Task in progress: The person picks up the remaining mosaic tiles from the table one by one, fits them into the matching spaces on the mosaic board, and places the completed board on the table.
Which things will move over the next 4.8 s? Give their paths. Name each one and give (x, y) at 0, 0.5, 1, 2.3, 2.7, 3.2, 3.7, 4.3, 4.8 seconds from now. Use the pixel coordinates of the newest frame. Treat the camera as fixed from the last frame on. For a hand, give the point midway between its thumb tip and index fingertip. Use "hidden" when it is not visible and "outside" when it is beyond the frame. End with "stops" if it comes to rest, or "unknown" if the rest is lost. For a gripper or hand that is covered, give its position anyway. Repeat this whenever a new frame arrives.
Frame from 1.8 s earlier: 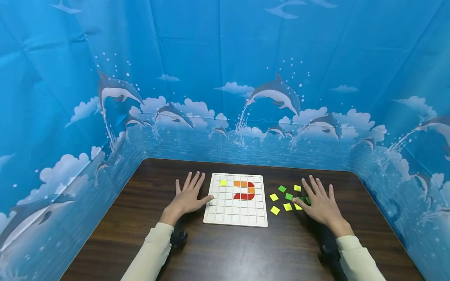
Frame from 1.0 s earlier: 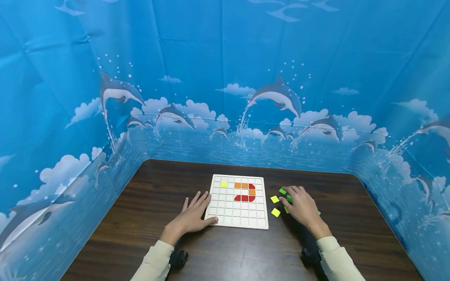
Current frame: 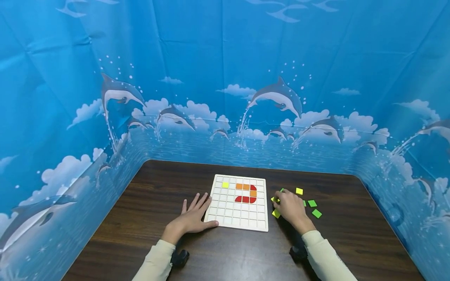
yellow square mosaic tile: (274, 200) (271, 197) (259, 194) (234, 190) (229, 189) (224, 190) stops
right hand: (269, 202) (267, 199) (256, 197) (230, 192) (225, 191) (220, 191) stops

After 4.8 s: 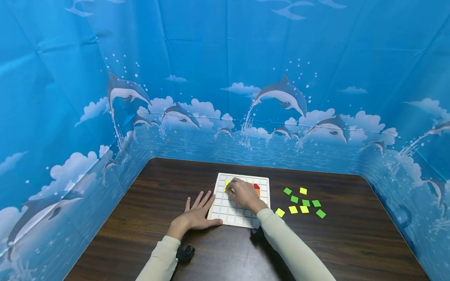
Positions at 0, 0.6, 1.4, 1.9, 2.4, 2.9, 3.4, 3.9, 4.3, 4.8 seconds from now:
right hand: (222, 192) (230, 190) (253, 192) (268, 197) (276, 203) (277, 211) (275, 216) (276, 216) (276, 216) (273, 212)

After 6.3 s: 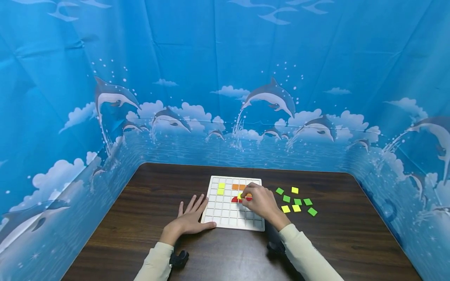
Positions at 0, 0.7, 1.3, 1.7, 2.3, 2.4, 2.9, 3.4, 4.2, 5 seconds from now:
yellow square mosaic tile: (240, 197) (229, 196) (223, 197) (221, 197) stops
right hand: (237, 200) (226, 198) (220, 198) (217, 198) (216, 200) (215, 200) (215, 201) (216, 202) (230, 200) (257, 201)

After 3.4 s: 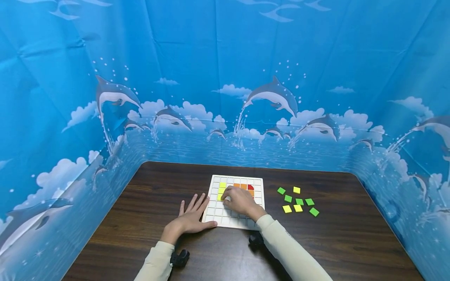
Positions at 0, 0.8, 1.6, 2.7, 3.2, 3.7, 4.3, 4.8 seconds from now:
yellow square mosaic tile: (287, 208) (287, 208) (287, 208) (287, 208) (286, 210) (286, 210) (283, 209) (278, 206)
right hand: (217, 202) (231, 199) (258, 200) (283, 208) (284, 212) (283, 214) (281, 213) (276, 211)

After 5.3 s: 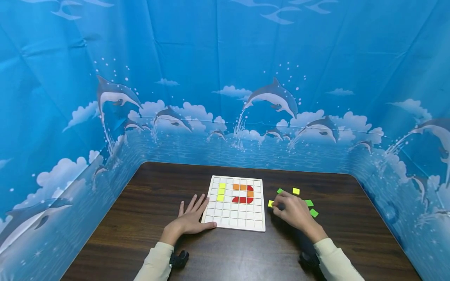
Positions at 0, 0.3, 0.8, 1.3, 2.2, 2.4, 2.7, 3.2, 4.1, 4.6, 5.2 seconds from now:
yellow square mosaic tile: (271, 204) (266, 202) (255, 200) (243, 199) (229, 200) (226, 201) (222, 201) (219, 203) stops
right hand: (269, 209) (264, 207) (253, 205) (241, 203) (227, 203) (224, 204) (219, 204) (216, 205) (215, 208) (216, 206) (226, 201)

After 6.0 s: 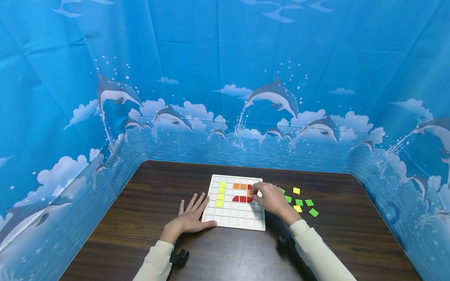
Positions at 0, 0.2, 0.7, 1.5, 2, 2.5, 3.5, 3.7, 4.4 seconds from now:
yellow square mosaic tile: (296, 190) (296, 190) (296, 190) (296, 190) (296, 191) (295, 191) (281, 190) (277, 189) (256, 194)
right hand: (247, 196) (255, 195) (271, 191) (291, 190) (291, 192) (291, 194) (278, 193) (273, 193) (252, 198)

